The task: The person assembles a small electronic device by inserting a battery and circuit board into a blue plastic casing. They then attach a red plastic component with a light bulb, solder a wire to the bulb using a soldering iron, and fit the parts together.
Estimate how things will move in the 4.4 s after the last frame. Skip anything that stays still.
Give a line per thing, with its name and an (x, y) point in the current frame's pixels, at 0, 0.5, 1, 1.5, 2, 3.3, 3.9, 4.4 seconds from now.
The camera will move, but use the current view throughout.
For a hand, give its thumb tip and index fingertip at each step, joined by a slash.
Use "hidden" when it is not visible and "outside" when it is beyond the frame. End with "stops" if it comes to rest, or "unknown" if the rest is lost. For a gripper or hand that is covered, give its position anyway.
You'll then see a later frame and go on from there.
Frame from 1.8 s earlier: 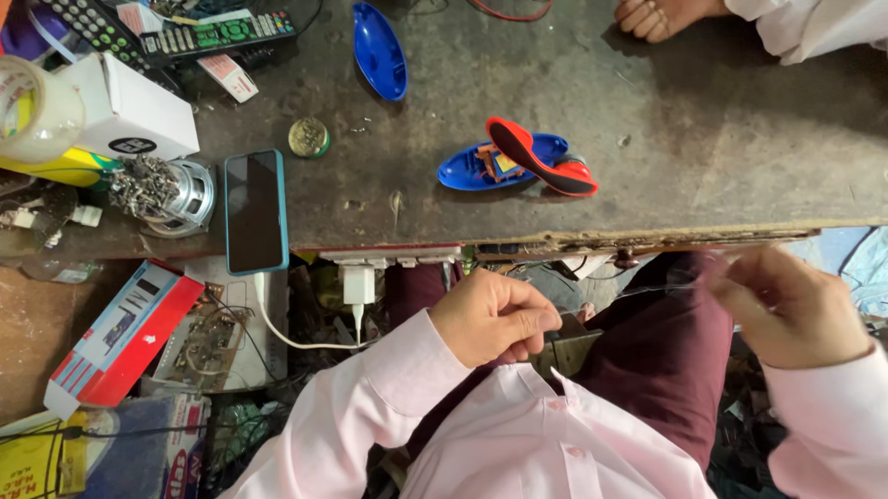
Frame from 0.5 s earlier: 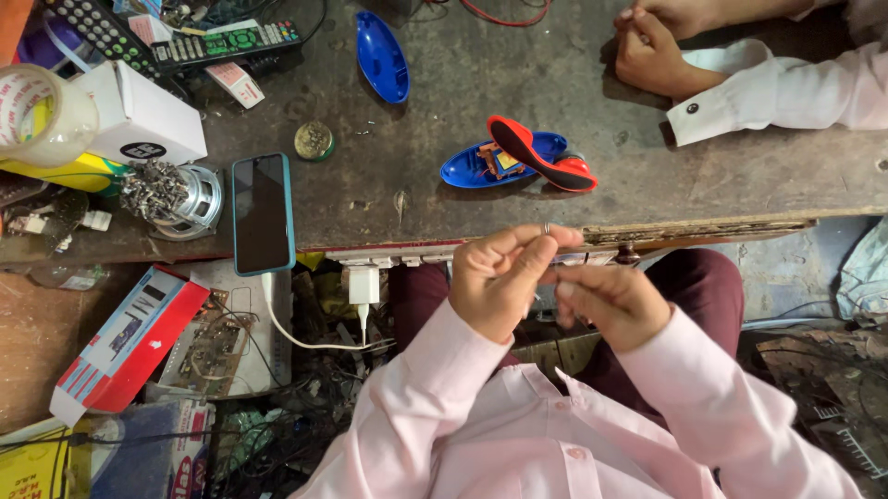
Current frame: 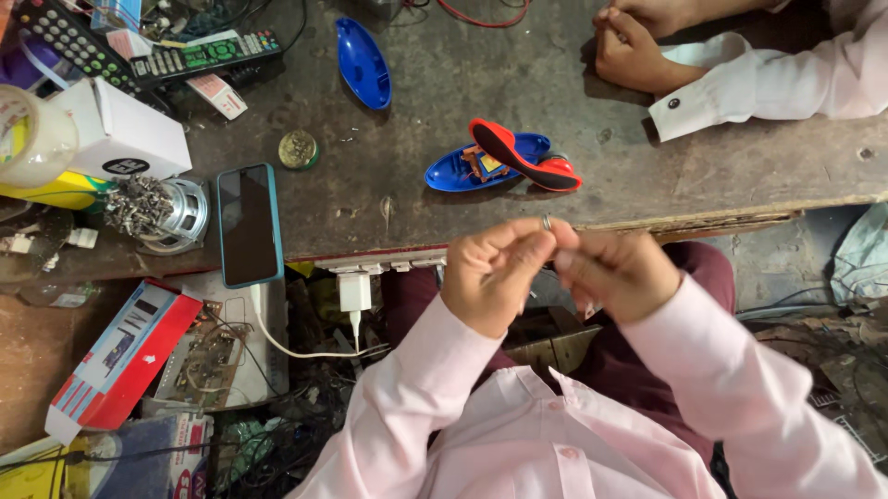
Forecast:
thin silver solder wire: (547, 226) (539, 225) (517, 236) (511, 251) hidden (384, 232) (388, 227) (396, 246)
left hand: (546, 245)/(559, 244) (536, 240)/(546, 231) (517, 245)/(528, 236) (501, 261)/(516, 263) (490, 262)/(508, 264) (316, 231)/(333, 226) (325, 228)/(341, 223) (352, 241)/(365, 232)
right hand: (563, 254)/(550, 255) (561, 280)/(552, 268) (535, 274)/(527, 252) (535, 314)/(526, 226) (508, 300)/(494, 241) (373, 253)/(324, 208) (361, 240)/(327, 207) (356, 253)/(329, 218)

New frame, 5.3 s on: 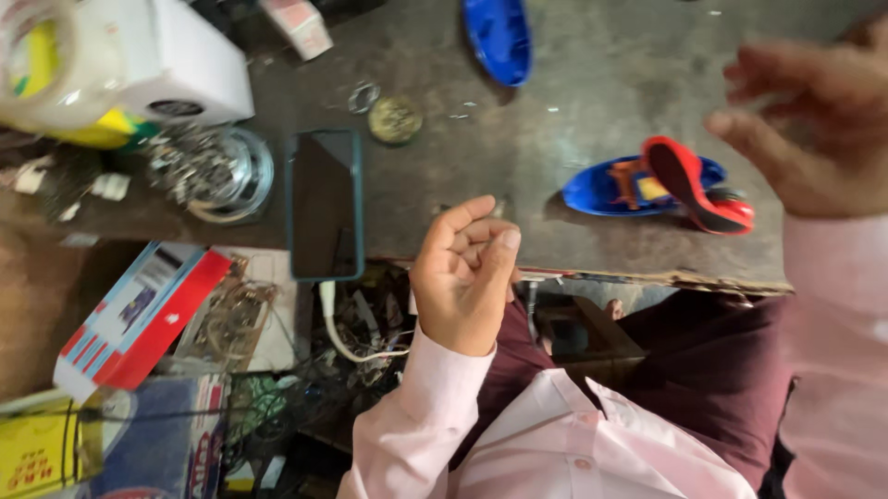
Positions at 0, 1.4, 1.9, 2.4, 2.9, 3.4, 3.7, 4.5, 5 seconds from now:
red and black plastic cover: (694, 189) (650, 192) (645, 197) (686, 211) (736, 154) (727, 133) stops
small round speaker: hidden hidden (708, 172) (754, 175) (782, 102) stops
blue battery on orange holder: (642, 186) (642, 186) (642, 186) (642, 186) (642, 186) (700, 183) (653, 177) (648, 186) (737, 174)
left hand: (511, 235)/(490, 201) (601, 218)/(593, 156) (599, 218)/(593, 158) (594, 219)/(585, 163) (603, 240)/(588, 187) (614, 244)/(592, 194) stops
right hand: (700, 124)/(737, 70) (714, 209)/(681, 177) (712, 210)/(679, 183) (747, 221)/(740, 203) (739, 201)/(767, 158) (672, 205)/(703, 199) (643, 210)/(658, 197) (637, 216)/(668, 189) (784, 176)/(731, 149)

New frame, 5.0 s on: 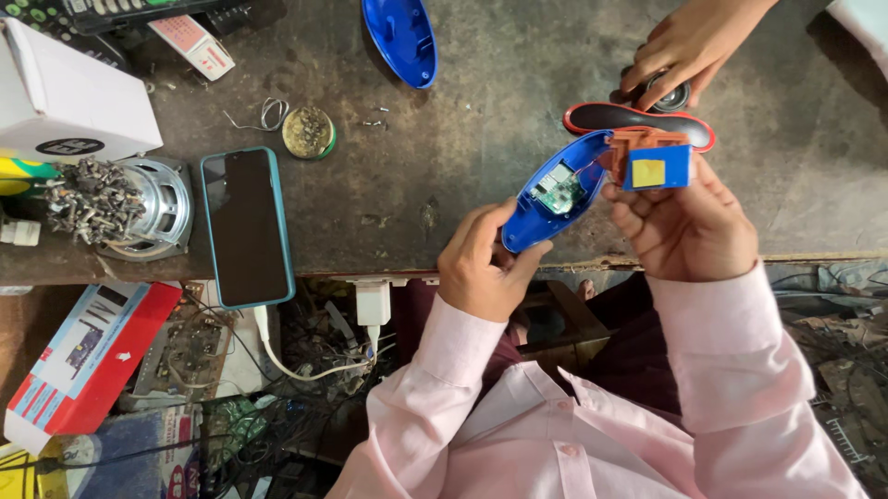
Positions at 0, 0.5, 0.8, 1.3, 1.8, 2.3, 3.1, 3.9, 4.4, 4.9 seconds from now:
blue casing with circuit board: (558, 191) (577, 172) (598, 158) (571, 168) (558, 184) (556, 183) (536, 197) stops
red and black plastic cover: (638, 122) (638, 122) (638, 122) (651, 121) (754, 155) (755, 148) (755, 148) (818, 132) (758, 116) (711, 107)
small round speaker: (667, 93) (667, 93) (667, 93) (667, 93) (667, 93) (667, 93) hidden (653, 105) (676, 124) (661, 163)
blue battery on orange holder: (652, 162) (727, 198) (772, 235) (722, 149) (804, 214) (816, 197) (520, 64) (536, 66) stops
left hand: (547, 242)/(514, 199) (543, 241)/(520, 192) (607, 211)/(548, 124) (600, 202)/(545, 151) (587, 217)/(528, 160) (594, 216)/(521, 145) (483, 220)/(468, 209) (640, 131)/(659, 78) (650, 154)/(681, 75) (648, 191)/(682, 126)
right hand: (697, 162)/(647, 136) (746, 205)/(735, 171) (774, 184)/(766, 178) (666, 164)/(691, 118) (739, 202)/(784, 175) (801, 210)/(815, 174) (524, 103)/(552, 4) (838, 183)/(803, 133) (784, 164)/(735, 120) (699, 168)/(690, 115)

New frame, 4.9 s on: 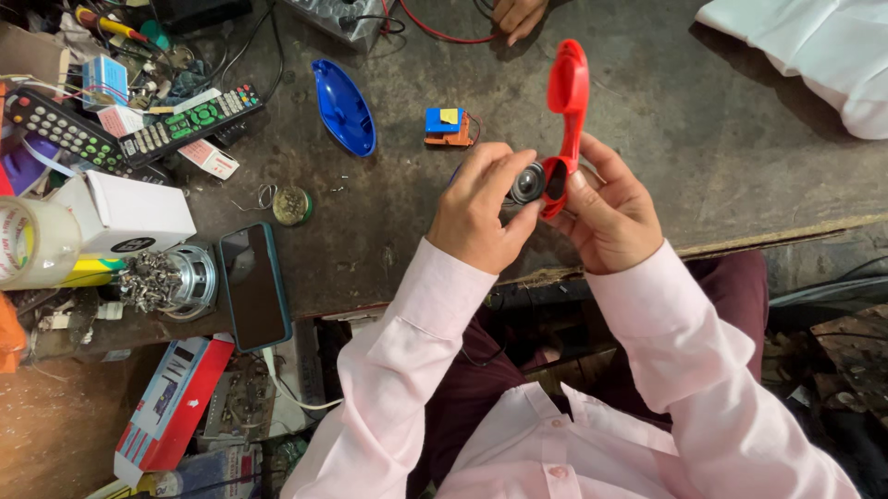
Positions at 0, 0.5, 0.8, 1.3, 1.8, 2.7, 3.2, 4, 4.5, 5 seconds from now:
red and black plastic cover: (566, 129) (557, 129) (568, 126) (579, 133) (576, 133) (583, 167) (606, 157) (599, 152) (556, 148) (565, 141)
small round speaker: (526, 182) (544, 186) (545, 181) (545, 183) (543, 181) (499, 195) (499, 195) (505, 181) (494, 185) (490, 178)
left hand: (535, 204)/(529, 151) (551, 219)/(542, 163) (544, 205)/(559, 152) (540, 201)/(555, 161) (536, 200)/(551, 158) (443, 186)/(416, 133) (478, 182)/(465, 145) (508, 201)/(511, 158) (505, 206)/(507, 157) (512, 204)/(490, 145)
right hand: (579, 177)/(572, 135) (569, 182)/(562, 142) (568, 181)/(562, 140) (569, 185)/(568, 145) (565, 195)/(566, 147) (570, 201)/(576, 170) (615, 177)/(602, 152) (596, 176)/(593, 147) (558, 177)/(549, 147) (569, 171)/(559, 141)

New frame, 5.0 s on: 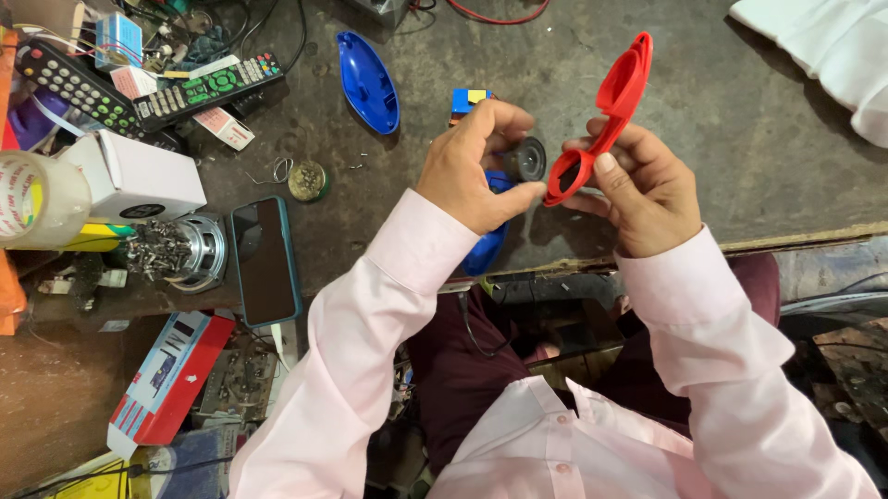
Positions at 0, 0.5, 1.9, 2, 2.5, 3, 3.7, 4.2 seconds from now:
red and black plastic cover: (604, 128) (603, 123) (627, 150) (626, 154) (626, 157) (620, 113) (533, 147) (542, 135)
small round speaker: (526, 159) (560, 169) (566, 178) (564, 180) (566, 181) (589, 165) (569, 145) (586, 121)
left hand: (542, 189)/(525, 127) (551, 195)/(569, 143) (565, 199)/(567, 144) (569, 197)/(570, 143) (569, 197)/(572, 154) (472, 193)/(433, 158) (489, 234)/(442, 197) (581, 173)/(551, 151)
right hand: (603, 159)/(594, 128) (598, 159)/(589, 128) (577, 199)/(585, 147) (575, 200)/(584, 150) (574, 201)/(583, 156) (611, 158)/(596, 117) (577, 135)/(558, 125) (589, 102)/(578, 117)

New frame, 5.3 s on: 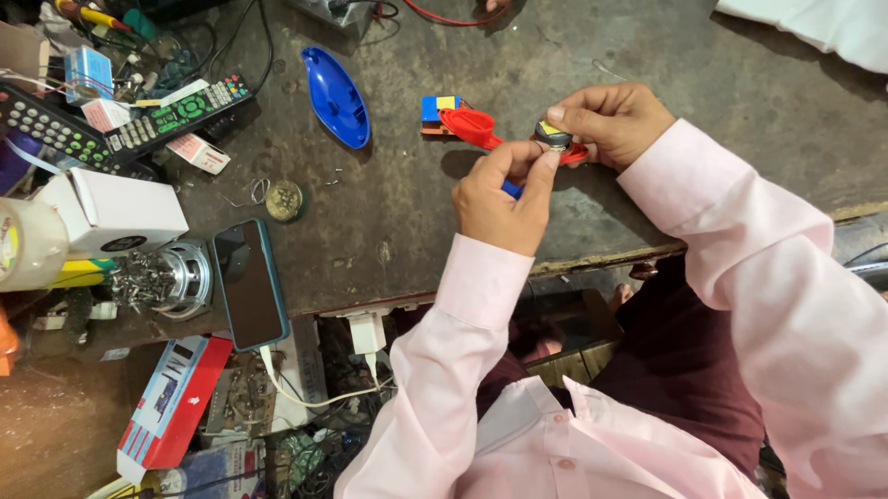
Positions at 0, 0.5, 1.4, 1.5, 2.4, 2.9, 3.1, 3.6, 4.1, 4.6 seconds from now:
red and black plastic cover: (506, 140) (509, 147) (493, 151) (491, 152) (506, 141) (553, 121) (552, 119) (563, 122) (571, 145) (508, 155)
small round speaker: (552, 134) (559, 150) (539, 139) (539, 138) (544, 128) (537, 117) (537, 114) (545, 118) (554, 133) (559, 132)
wooden tool drawer: hidden hidden hidden hidden (693, 253) (701, 259) (695, 261) (703, 298) (718, 323) (718, 323)
left hand: (553, 157)/(542, 152) (552, 159)/(544, 144) (551, 172)/(537, 163) (551, 169)/(542, 161) (557, 160)/(553, 149) (540, 139)/(537, 137) (538, 136)/(534, 134) (544, 146)/(543, 140) (549, 156)/(546, 146) (566, 183)/(560, 175)
right hand: (560, 116)/(551, 127) (551, 125)/(547, 131) (540, 123)/(530, 118) (540, 122)/(528, 117) (695, 299)/(690, 273) (660, 296)/(650, 269) (655, 297)/(642, 269) (679, 391)/(661, 361) (576, 174)/(579, 108) (572, 160)/(573, 116)

